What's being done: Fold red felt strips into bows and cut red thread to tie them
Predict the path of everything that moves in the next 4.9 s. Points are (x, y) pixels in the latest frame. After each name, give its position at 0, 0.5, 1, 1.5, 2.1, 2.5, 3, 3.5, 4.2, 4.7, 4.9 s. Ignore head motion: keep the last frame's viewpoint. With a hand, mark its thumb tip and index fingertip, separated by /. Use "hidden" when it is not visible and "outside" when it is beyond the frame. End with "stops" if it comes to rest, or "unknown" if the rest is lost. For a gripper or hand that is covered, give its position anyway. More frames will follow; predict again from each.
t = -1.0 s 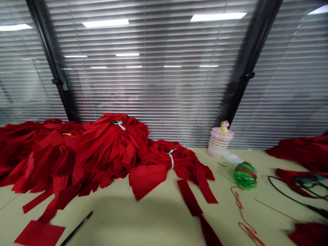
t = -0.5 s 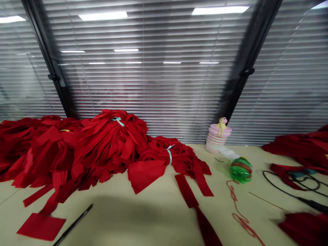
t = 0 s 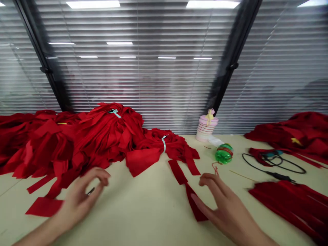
red felt strip: (186, 184) (161, 213) (152, 207) (151, 205) (150, 208) (150, 200) (157, 223) (151, 203) (149, 213) (154, 228) (153, 234)
left hand: (105, 185)/(109, 180) (140, 225)/(150, 218) (140, 215)/(142, 214) (136, 211)/(144, 203) (144, 212)/(144, 219) (145, 208)/(142, 214) (148, 233)/(149, 236) (146, 214)/(143, 221) (137, 220)/(141, 227) (146, 237)/(143, 240) (141, 238)/outside
right hand: (198, 197)/(202, 189) (168, 214)/(163, 214) (159, 214)/(154, 214) (158, 213)/(154, 211) (154, 211)/(152, 216) (155, 214)/(154, 217) (162, 210)/(164, 216) outside (162, 231)/(161, 241) (165, 224)/(165, 226) (165, 225)/(158, 217)

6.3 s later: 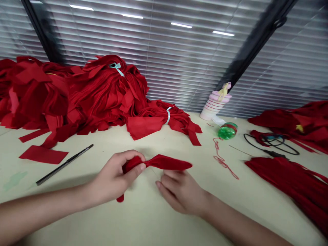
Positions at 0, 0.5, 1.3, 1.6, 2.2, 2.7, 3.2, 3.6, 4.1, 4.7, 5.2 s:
red felt strip: (148, 163) (145, 163) (148, 179) (148, 174) (148, 175) (148, 178) (146, 173) (148, 177) (146, 172) (148, 175) (152, 181)
left hand: (145, 165)/(142, 169) (140, 164)/(141, 166) (146, 181)/(141, 188) (147, 177)/(140, 183) (145, 176)/(140, 182) (144, 181)/(138, 184) (141, 176)/(138, 181) (144, 180)/(139, 184) (141, 174)/(139, 177) (142, 176)/(144, 180) (142, 190)/(146, 189)
right hand: (161, 182)/(169, 193) (161, 190)/(174, 204) (161, 181)/(156, 185) (163, 176)/(159, 180) (171, 166)/(172, 161) (158, 178)/(153, 181) (165, 167)/(165, 161) (157, 176)/(154, 180) (168, 160)/(165, 163) (159, 173)/(154, 167) (168, 161)/(167, 167)

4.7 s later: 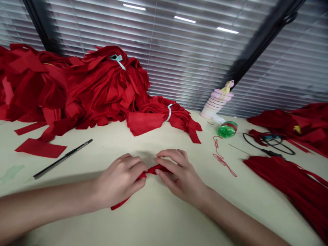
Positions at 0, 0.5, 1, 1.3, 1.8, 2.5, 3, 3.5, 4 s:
red felt strip: (149, 171) (153, 177) (148, 165) (146, 157) (151, 165) (147, 159) (140, 148) stops
short red thread piece: hidden hidden (168, 173) (163, 161) (162, 162) (160, 163) (155, 163) (167, 157) (183, 148)
left hand: (143, 171)/(144, 176) (143, 186)/(147, 184) (142, 168)/(146, 168) (144, 158)/(142, 161) (148, 169)/(149, 173) (146, 162)/(143, 165) (139, 146)/(134, 152) (141, 149)/(134, 153) (141, 150)/(136, 155)
right hand: (160, 169)/(155, 163) (170, 157)/(168, 163) (175, 144)/(171, 150) (184, 140)/(176, 138) (158, 160)/(154, 172) (161, 165)/(158, 173) (161, 167)/(161, 176) (173, 149)/(172, 158) (185, 139)/(189, 149)

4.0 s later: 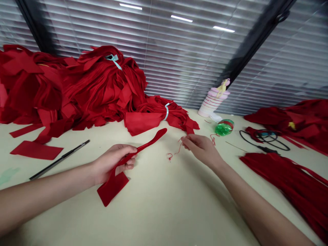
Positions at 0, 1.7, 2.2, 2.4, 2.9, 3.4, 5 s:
red felt strip: (138, 149) (134, 173) (123, 168) (121, 171) (142, 171) (145, 171) (131, 171)
right hand: (181, 138)/(186, 148) (152, 174)/(151, 180) (152, 174)/(150, 175) (152, 174)/(150, 176) (153, 175)/(150, 176) (154, 173)/(150, 173) (158, 172)/(155, 172)

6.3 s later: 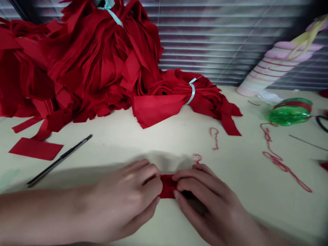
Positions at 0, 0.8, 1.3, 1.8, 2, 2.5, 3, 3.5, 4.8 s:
red felt strip: (167, 187) (174, 186) (173, 186) (174, 186) (174, 187) (172, 186) (168, 183) (166, 186) (169, 187)
left hand: (157, 195)/(154, 202) (157, 197)/(167, 196) (170, 193)/(174, 188) (163, 197)/(175, 195) (160, 200)/(175, 195) (159, 208)/(171, 194) (158, 215)/(173, 195) (149, 215)/(166, 200) (162, 195)/(169, 190)
right hand: (183, 188)/(179, 194) (191, 187)/(190, 193) (190, 190)/(189, 196) (191, 191)/(190, 197) (190, 191)/(189, 197) (188, 191)/(186, 195) (184, 197)/(175, 197) (181, 195)/(171, 193) (180, 198)/(171, 181)

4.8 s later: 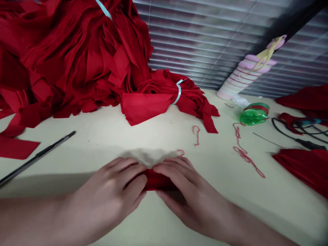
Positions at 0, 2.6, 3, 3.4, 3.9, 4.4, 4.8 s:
red felt strip: (153, 180) (145, 173) (147, 174) (149, 172) (142, 172) (146, 173) (148, 174)
right hand: (163, 189)/(155, 175) (145, 205)/(147, 170) (148, 204)/(147, 171) (159, 199)/(150, 174) (159, 186)/(150, 180) (157, 182)/(153, 184) (155, 188)/(147, 181)

